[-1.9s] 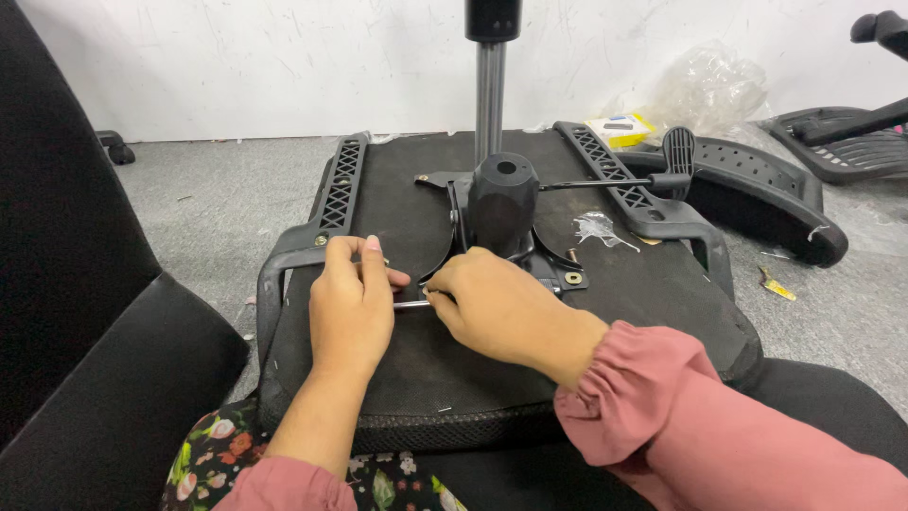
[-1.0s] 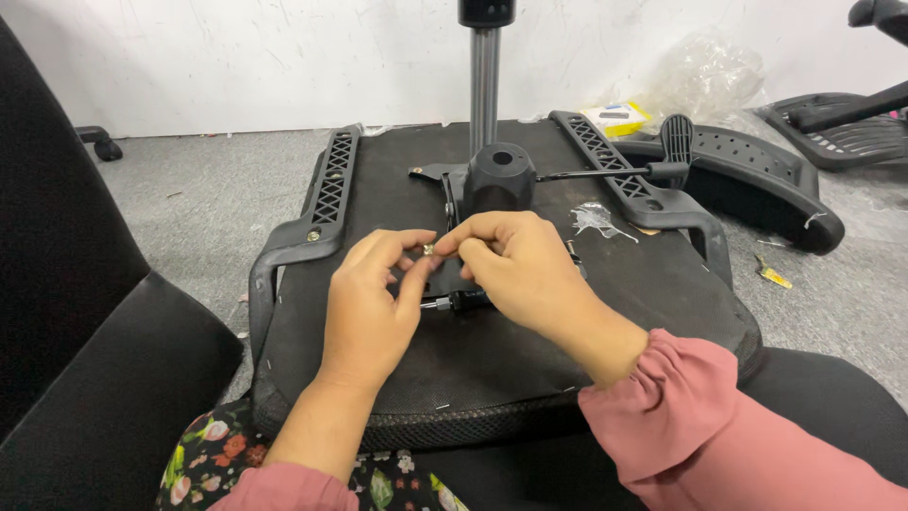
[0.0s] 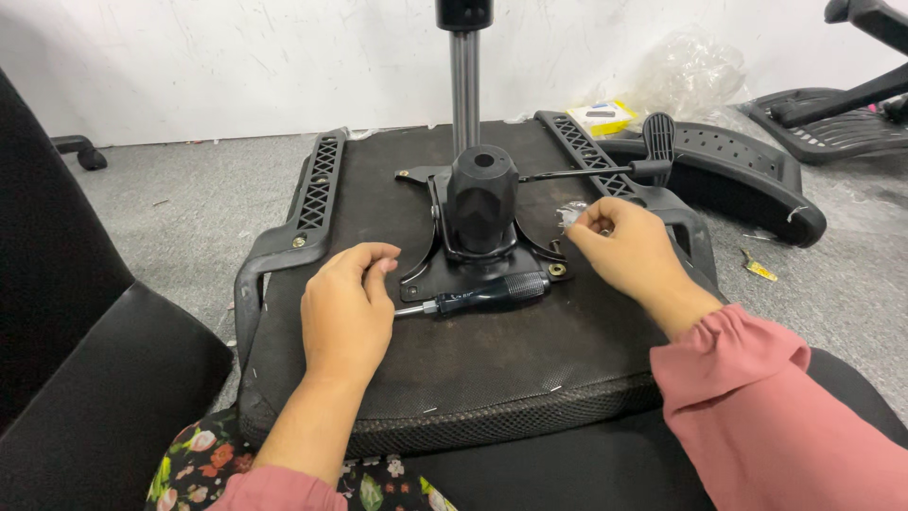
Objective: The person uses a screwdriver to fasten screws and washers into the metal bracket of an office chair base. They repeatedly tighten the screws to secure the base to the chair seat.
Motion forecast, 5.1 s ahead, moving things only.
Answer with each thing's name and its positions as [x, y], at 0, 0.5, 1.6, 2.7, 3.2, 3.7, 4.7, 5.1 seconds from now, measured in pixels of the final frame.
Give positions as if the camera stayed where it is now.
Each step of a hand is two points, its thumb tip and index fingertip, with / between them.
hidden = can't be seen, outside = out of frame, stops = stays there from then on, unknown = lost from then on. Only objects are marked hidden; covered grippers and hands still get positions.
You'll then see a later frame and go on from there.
brass screw: [529, 246] [572, 243] hidden hidden hidden [585, 242] stops
brass washer: [558, 268] [558, 268] [558, 268] [558, 268] [558, 268] [561, 285] stops
left hand: [382, 260]/[390, 251] [413, 297]/[410, 272] [409, 272]/[408, 273] [404, 275]/[404, 277] [397, 259]/[388, 246] [459, 275]/[443, 236] [537, 279]/[539, 278] [546, 273]/[542, 273]
right hand: [571, 228]/[582, 227] [577, 254]/[561, 236] [558, 259]/[562, 248] [561, 259]/[563, 251] [579, 265]/[563, 245] [568, 294]/[568, 276] [592, 261]/[600, 217] [568, 255]/[575, 233]

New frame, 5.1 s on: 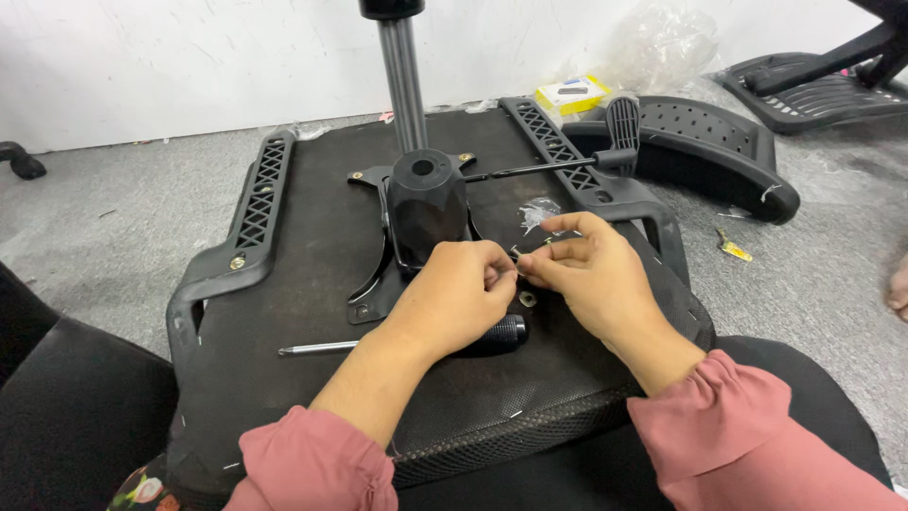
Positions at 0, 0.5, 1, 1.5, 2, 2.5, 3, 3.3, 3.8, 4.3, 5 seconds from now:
black-handled screwdriver: [407, 339] [407, 339] [407, 339] [407, 339] [407, 339] [407, 339] [407, 339] [407, 339] [407, 339] [407, 339] [387, 382]
brass screw: [549, 241] [549, 241] [549, 241] [550, 242] [552, 243] [553, 244] [552, 233] [526, 259] [521, 273] [520, 279] [518, 291]
left hand: [511, 279]/[508, 278] [509, 273]/[513, 263] [520, 282]/[517, 262] [526, 279]/[519, 268] [517, 278]/[520, 268] [523, 277]/[523, 265] [514, 276]/[519, 267] [512, 275]/[517, 266] [511, 276]/[514, 266] [502, 273]/[504, 257] [465, 269]/[465, 255]
right hand: [535, 257]/[544, 231] [524, 270]/[530, 213] [548, 267]/[553, 227] [552, 251]/[551, 225] [538, 259]/[520, 242] [559, 256]/[549, 228] [562, 224]/[558, 212] [542, 260]/[532, 244] [537, 268]/[526, 257] [525, 280]/[532, 265] [511, 344]/[493, 295]

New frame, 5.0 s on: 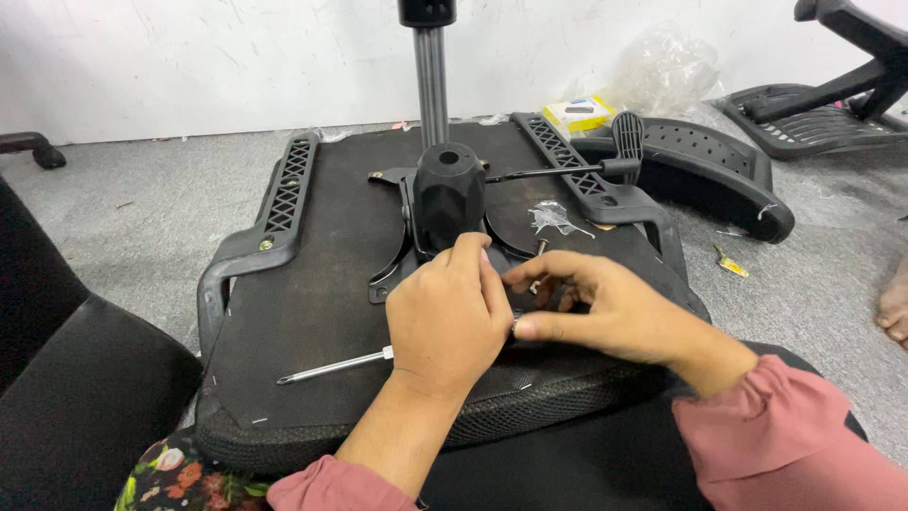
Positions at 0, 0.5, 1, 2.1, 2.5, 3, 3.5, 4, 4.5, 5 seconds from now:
black-handled screwdriver: [423, 345] [471, 313] [577, 215] [592, 162] [578, 168] [574, 175] [558, 175] [537, 179] stops
brass screw: [536, 287] [536, 287] [536, 287] [528, 264] stops
left hand: [483, 259]/[483, 247] [435, 213]/[440, 206] [482, 240]/[425, 175] [538, 269]/[527, 258] [543, 270]/[518, 263] [536, 272]/[521, 269] stops
right hand: [523, 332]/[506, 288] [555, 287]/[530, 264] [688, 199]/[620, 199] [606, 124]/[669, 3] [581, 133]/[631, 9] [575, 141]/[616, 23] [564, 132]/[567, 39] [541, 106]/[530, 31] [558, 68]/[523, 41] [553, 80]/[533, 44]

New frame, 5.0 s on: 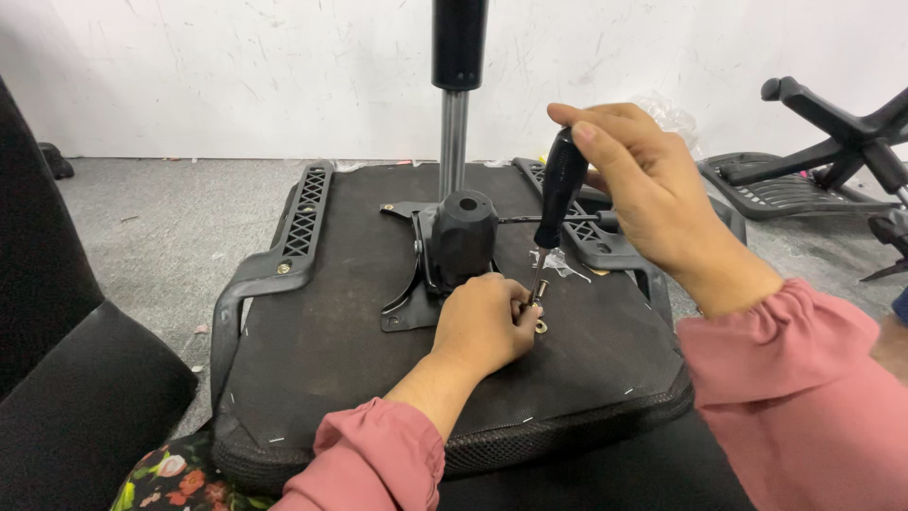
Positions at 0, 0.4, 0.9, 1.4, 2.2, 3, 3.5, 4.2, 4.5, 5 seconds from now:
black-handled screwdriver: [549, 227] [560, 227] [547, 227] [552, 224] [561, 227] [605, 192] [603, 214] [580, 227] [570, 227] [552, 228]
right hand: [569, 148]/[552, 116] [561, 158]/[562, 122] [567, 151]/[543, 109] [550, 167]/[543, 121] [570, 168]/[569, 123] [629, 132]/[679, 87] [618, 158]/[660, 112] [583, 179]/[618, 125] [588, 169]/[590, 116] [545, 178]/[551, 132]

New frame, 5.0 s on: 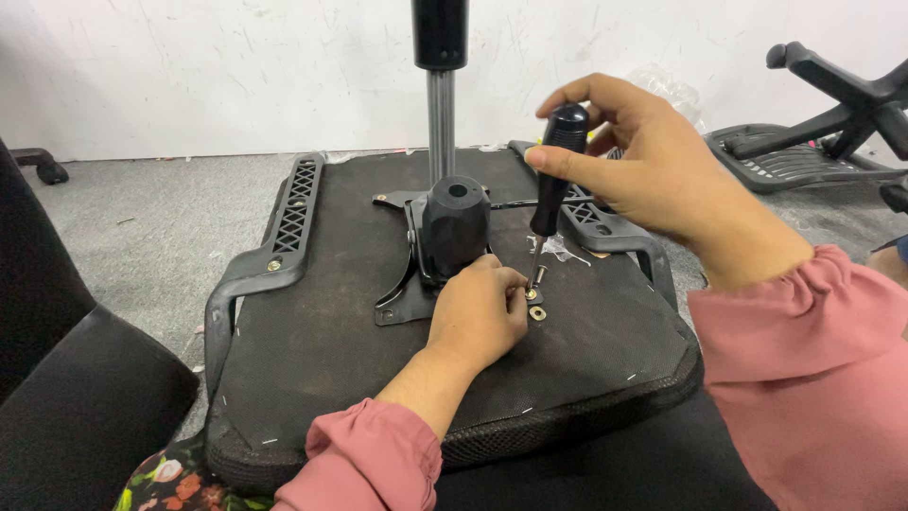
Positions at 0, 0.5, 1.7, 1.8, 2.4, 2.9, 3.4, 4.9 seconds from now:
black-handled screwdriver: [546, 210] [576, 203] [585, 211] [580, 223] [561, 262] stops
left hand: [519, 292]/[523, 289] [518, 292]/[520, 289] [529, 292]/[528, 292] [530, 291]/[527, 290] [509, 289]/[508, 267] [510, 293]/[509, 267] [512, 294]/[510, 268] [514, 288]/[508, 279]
right hand: [536, 156]/[541, 107] [604, 141]/[599, 87] [658, 191]/[692, 179] [639, 205]/[673, 199] [533, 294]/[538, 289] [529, 293]/[558, 295] [530, 291]/[559, 294] [530, 296]/[522, 287]

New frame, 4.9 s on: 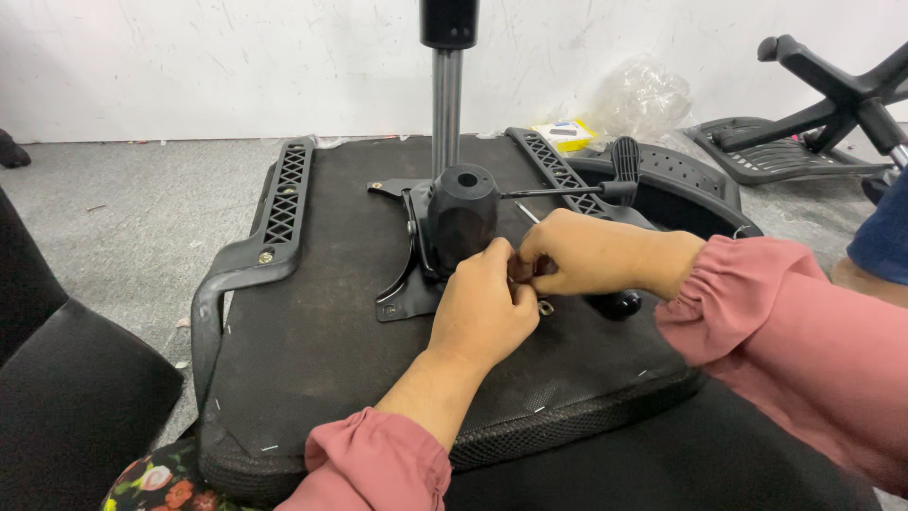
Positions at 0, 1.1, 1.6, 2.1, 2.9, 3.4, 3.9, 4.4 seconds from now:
right hand: [535, 288]/[527, 279] [539, 290]/[537, 275] [549, 299]/[545, 280] [548, 291]/[539, 278] [542, 297]/[525, 282] [549, 298]/[531, 275] [548, 298]/[544, 285] [556, 304]/[550, 290]

